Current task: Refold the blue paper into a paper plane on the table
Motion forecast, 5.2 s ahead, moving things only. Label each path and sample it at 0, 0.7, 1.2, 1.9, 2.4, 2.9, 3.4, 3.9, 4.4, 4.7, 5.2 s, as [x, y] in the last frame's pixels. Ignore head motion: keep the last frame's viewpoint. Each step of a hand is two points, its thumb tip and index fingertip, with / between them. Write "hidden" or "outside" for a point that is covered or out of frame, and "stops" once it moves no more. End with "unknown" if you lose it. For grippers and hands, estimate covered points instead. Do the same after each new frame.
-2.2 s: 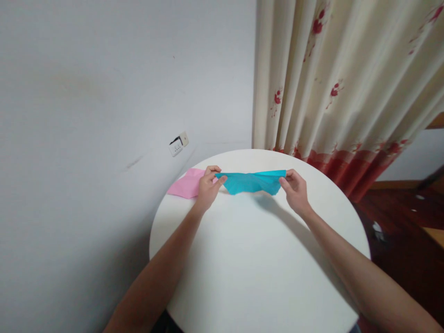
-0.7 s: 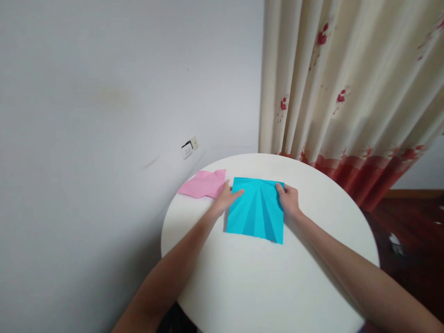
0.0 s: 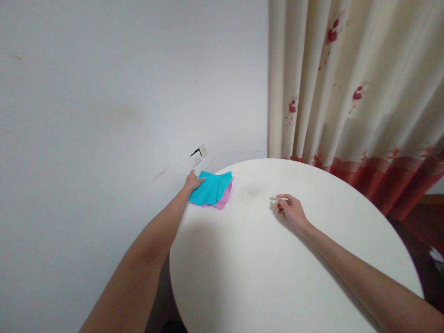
blue paper sheet: [211, 188] [212, 191] [212, 189] [212, 189] [212, 189] [212, 188] [267, 210] [271, 212] [278, 218] [275, 220] [274, 224]
left hand: [207, 176]/[198, 171] [228, 186]/[223, 179] [253, 197]/[250, 182] [262, 214]/[263, 202] [236, 197]/[232, 183] [222, 194]/[223, 191] [294, 239]/[292, 222] [266, 221]/[268, 209] [264, 214]/[268, 213] [253, 208]/[258, 202] [249, 202]/[253, 202]
right hand: [277, 198]/[276, 198] [274, 203]/[272, 206] [274, 208]/[267, 202] [269, 210]/[268, 199] [273, 212]/[270, 202] [273, 212]/[270, 203] [285, 191]/[279, 189] [272, 219]/[270, 210] [265, 217]/[267, 205] [263, 222]/[263, 208] [263, 228]/[257, 214]

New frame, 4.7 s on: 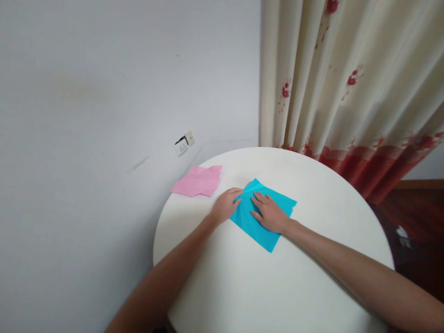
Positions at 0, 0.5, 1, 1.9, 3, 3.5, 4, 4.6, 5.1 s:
left hand: [241, 199]/[246, 193] [236, 193]/[241, 193] [244, 210]/[248, 195] [252, 208]/[251, 195] [252, 207]/[252, 194] [250, 204]/[250, 192] [251, 206]/[255, 197] [250, 205]/[250, 193] [251, 205]/[250, 193]
right hand: [251, 212]/[251, 198] [250, 219]/[244, 205] [247, 230]/[241, 207] [254, 205]/[253, 193] stops

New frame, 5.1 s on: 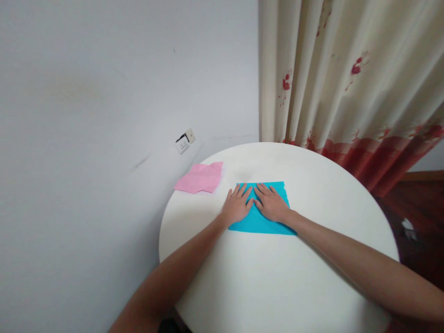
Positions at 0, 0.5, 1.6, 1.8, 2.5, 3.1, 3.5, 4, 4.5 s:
right hand: [254, 201]/[254, 188] [254, 200]/[254, 188] [264, 191]/[269, 180] [262, 193]/[264, 180] [257, 199]/[258, 186] [253, 201]/[254, 189] [253, 203]/[253, 190] unknown

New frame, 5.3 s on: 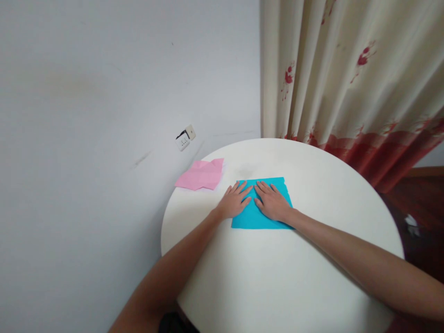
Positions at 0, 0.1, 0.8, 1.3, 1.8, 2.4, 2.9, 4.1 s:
right hand: [255, 199]/[254, 186] [255, 199]/[254, 186] [260, 193]/[263, 181] [261, 194]/[263, 181] unknown

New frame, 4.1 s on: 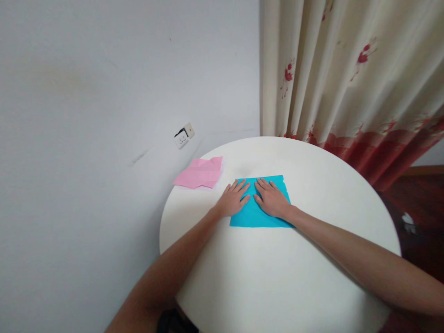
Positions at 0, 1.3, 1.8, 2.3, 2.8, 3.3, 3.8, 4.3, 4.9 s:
left hand: [250, 196]/[250, 184] [252, 199]/[253, 185] [252, 197]/[248, 181] [245, 213]/[245, 184] [244, 201]/[243, 183] [244, 205]/[241, 181] [238, 187]/[236, 176] [256, 202]/[257, 186] [255, 202]/[256, 185]

